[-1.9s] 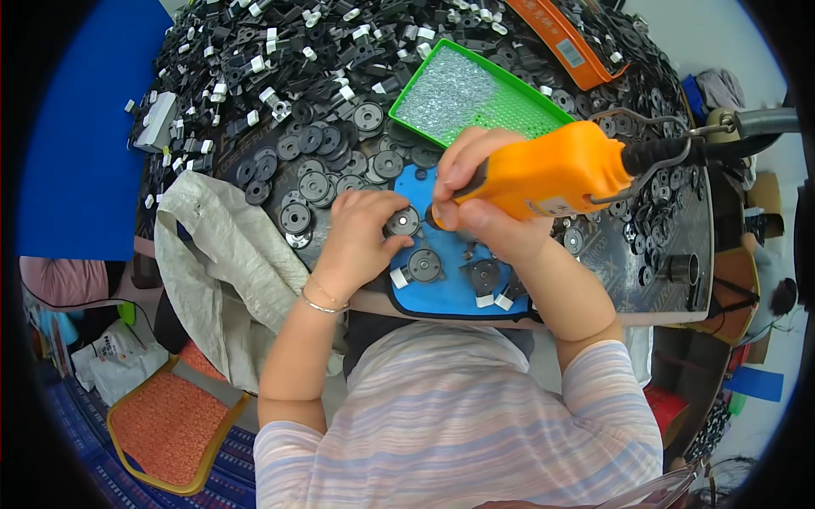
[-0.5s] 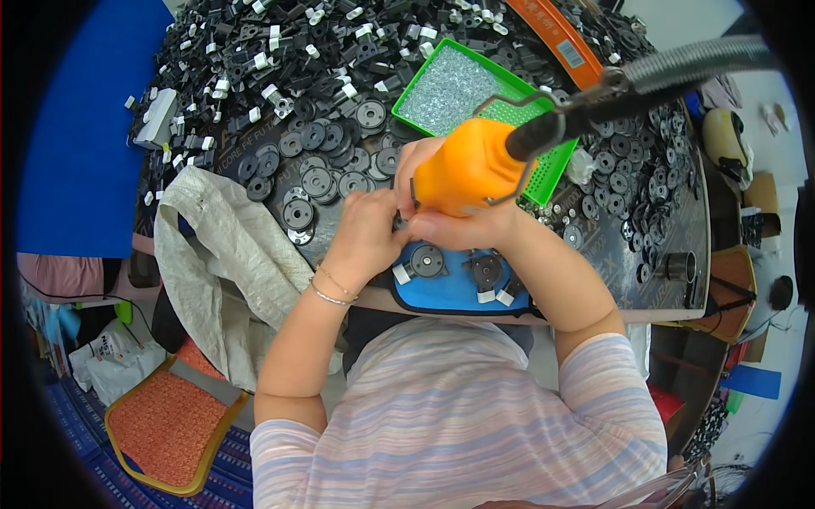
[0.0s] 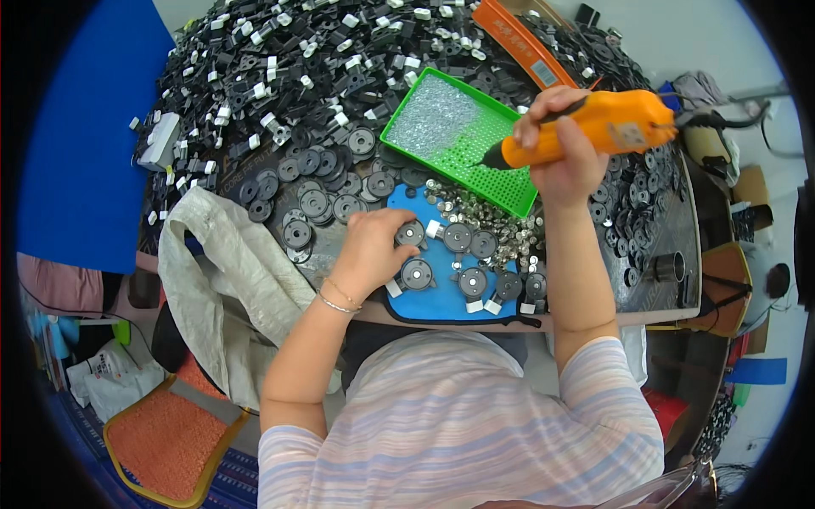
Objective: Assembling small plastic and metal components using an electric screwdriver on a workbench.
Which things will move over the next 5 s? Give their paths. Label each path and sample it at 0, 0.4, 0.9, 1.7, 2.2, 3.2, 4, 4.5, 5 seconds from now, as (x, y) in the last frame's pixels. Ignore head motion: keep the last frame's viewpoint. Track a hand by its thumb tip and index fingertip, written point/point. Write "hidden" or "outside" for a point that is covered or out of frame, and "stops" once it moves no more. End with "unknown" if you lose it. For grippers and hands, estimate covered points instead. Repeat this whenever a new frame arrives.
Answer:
orange electric screwdriver: (592, 127) (552, 127) (546, 125) (505, 162) (578, 120) (583, 138) (493, 191) (581, 130) (571, 126)
right hand: (560, 124)/(551, 104) (512, 125)/(511, 112) (506, 126)/(508, 116) (444, 191)/(446, 171) (538, 115)/(538, 102) (564, 137)/(554, 117) (423, 230)/(421, 205) (541, 122)/(549, 109) (535, 123)/(534, 109)

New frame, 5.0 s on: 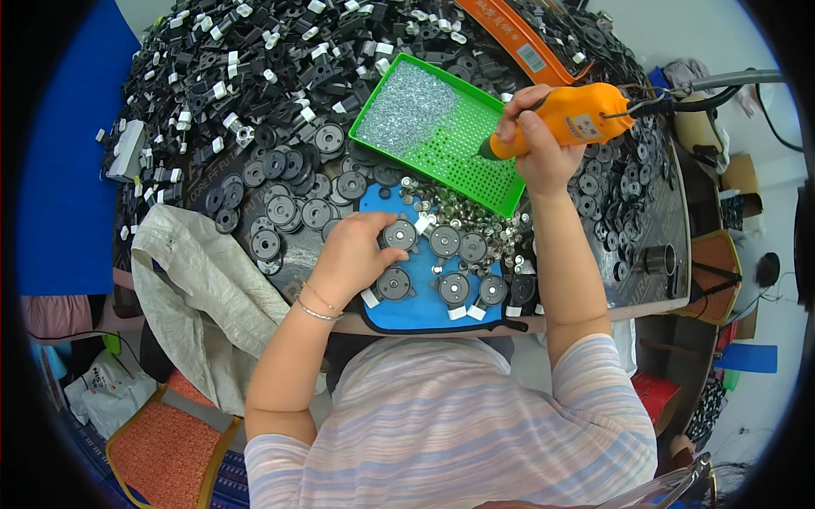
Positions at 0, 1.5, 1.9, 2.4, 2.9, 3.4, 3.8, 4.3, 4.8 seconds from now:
orange electric screwdriver: (564, 121) (488, 257) (597, 150) (576, 135) (578, 134) (606, 166) (558, 273) (537, 283) (571, 142)
grey disc assembly with white tip: (393, 282) (396, 279) (402, 279) (413, 273) stops
left hand: (403, 258)/(394, 220) (405, 296)/(389, 262) (413, 296)/(395, 261) (425, 293)/(406, 257) stops
right hand: (522, 117)/(522, 101) (410, 302)/(411, 274) (562, 137)/(564, 121) (535, 121)/(544, 109) (539, 122)/(547, 111) (591, 157)/(585, 135) (513, 309)/(502, 272) (464, 326)/(459, 284) (527, 134)/(533, 115)

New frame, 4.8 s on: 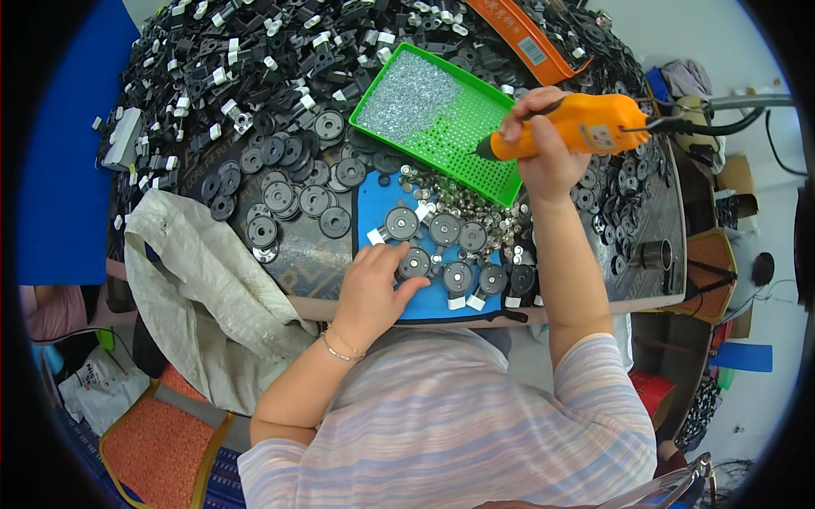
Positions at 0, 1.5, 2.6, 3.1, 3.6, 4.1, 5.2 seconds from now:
orange electric screwdriver: (573, 129) (533, 263) (562, 261) (624, 154) (671, 199) (670, 250) (672, 241)
grey disc assembly with white tip: (401, 223) (401, 223) (401, 223) (401, 223) (388, 219) (396, 219) (444, 244)
left hand: (425, 282)/(407, 247) (425, 281)/(406, 244) (420, 280)/(405, 247) (425, 276)/(413, 236) (442, 303)/(453, 221) (448, 297)/(464, 225) (441, 282)/(457, 261)
right hand: (530, 120)/(535, 102) (493, 288)/(473, 246) (515, 305)/(491, 254) (595, 139)/(595, 120) (667, 199)/(655, 168) (643, 251)/(699, 272) (507, 284)/(523, 252)

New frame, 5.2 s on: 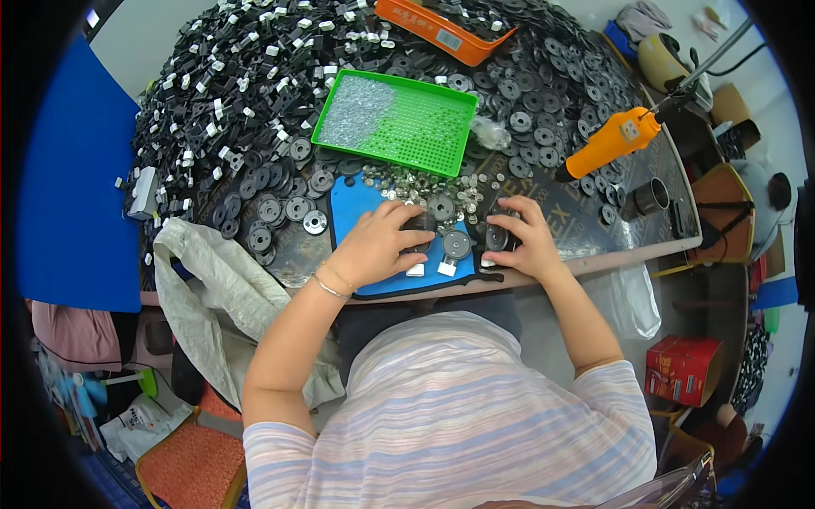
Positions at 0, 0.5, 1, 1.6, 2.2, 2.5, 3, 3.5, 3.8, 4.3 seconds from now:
grey disc assembly with white tip: (415, 227) (328, 219) (237, 351) hidden hidden hidden hidden hidden hidden hidden
grey disc assembly with white tip: (415, 255) (406, 248) (406, 248) (406, 248) (406, 248) (406, 248) (353, 296) (244, 352) hidden hidden
grey disc assembly with white tip: (456, 244) (456, 244) (456, 244) (456, 244) (456, 244) (454, 245) (370, 297) hidden hidden hidden
grey disc assembly with white tip: (497, 238) (513, 213) (499, 213) (306, 364) hidden hidden hidden hidden hidden hidden
grey disc assembly with white tip: (513, 237) (524, 240) (530, 227) (343, 358) hidden hidden hidden hidden hidden hidden
grey disc assembly with white tip: (504, 213) (484, 193) (481, 204) (266, 378) hidden hidden hidden hidden hidden hidden
left hand: (418, 261)/(428, 239) (336, 246)/(343, 233) (247, 357)/(245, 351) (332, 350)/(325, 340) (339, 366)/(323, 359) (401, 292)/(391, 251) (364, 296)/(351, 269) (253, 352)/(234, 342) (272, 144)/(234, 100) (298, 101)/(270, 66)
right hand: (488, 255)/(493, 218) (502, 221)/(513, 189) (493, 205)/(490, 192) (282, 354)/(281, 360) (307, 398)/(280, 385) (443, 263)/(450, 226) (366, 323)/(342, 279) (357, 306)/(340, 276) (360, 303)/(346, 277) (360, 309)/(350, 290)

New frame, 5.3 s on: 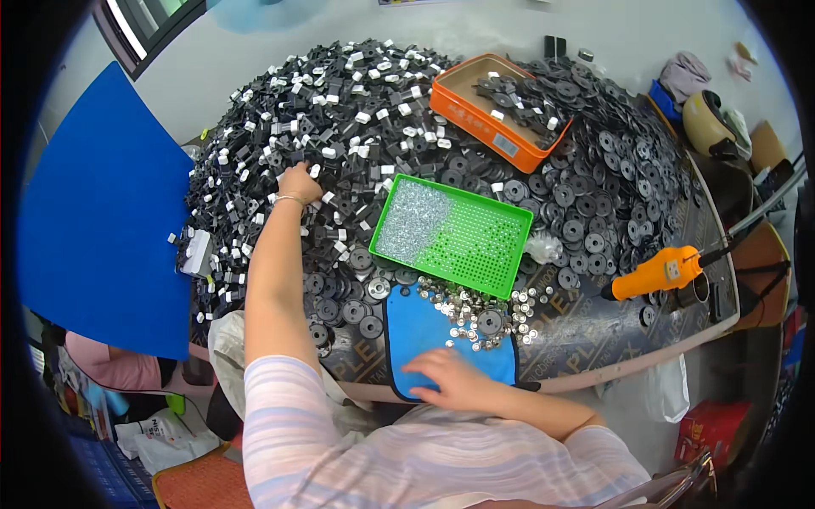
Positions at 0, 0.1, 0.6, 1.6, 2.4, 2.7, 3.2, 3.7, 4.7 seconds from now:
black bracket with white tip: hidden hidden (401, 303) (437, 376) stops
black bracket with white tip: hidden hidden hidden (405, 321) (407, 320) (390, 314) stops
black bracket with white tip: hidden hidden hidden (381, 289) (381, 289) (381, 289) (381, 289) (381, 289) (488, 308)
left hand: (316, 188)/(306, 163) (310, 197)/(302, 166) (386, 317)/(408, 279) (425, 355)/(419, 338) (399, 346)/(413, 333) (393, 344)/(395, 330) (398, 336)/(388, 324) (426, 378)/(421, 358) (423, 347)/(434, 332)
right hand: (416, 394)/(407, 370) (442, 384)/(436, 347) (477, 371)/(472, 337) (488, 360)/(484, 350) (485, 351)/(480, 335) (471, 342)/(469, 317) (449, 342)/(439, 327) (460, 346)/(450, 329) (510, 330)/(505, 295)

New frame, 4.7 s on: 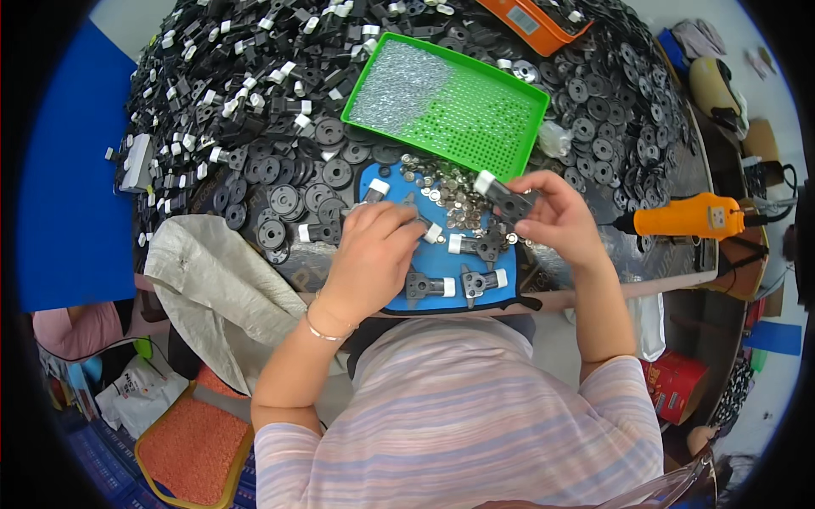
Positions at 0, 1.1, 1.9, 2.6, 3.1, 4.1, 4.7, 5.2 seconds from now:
black bracket with white tip: (373, 196) (373, 196) (373, 196) (373, 196) (373, 196) (367, 203) (362, 213) (368, 204)
black bracket with white tip: (504, 197) (452, 208) (448, 204) (448, 204) (438, 203) stops
left hand: (408, 247)/(422, 228) (428, 255)/(430, 242) (409, 251)/(412, 233) (445, 254)/(437, 249) (405, 218)/(405, 213) (358, 228)/(350, 204) (379, 235)/(365, 204) (384, 226)/(364, 203)
right hand: (518, 230)/(514, 186) (467, 225)/(458, 202) (483, 262)/(481, 244) (472, 225)/(473, 224) (454, 210)/(452, 203) (461, 203)/(456, 185) (378, 204)/(375, 181) (436, 184)/(438, 165)

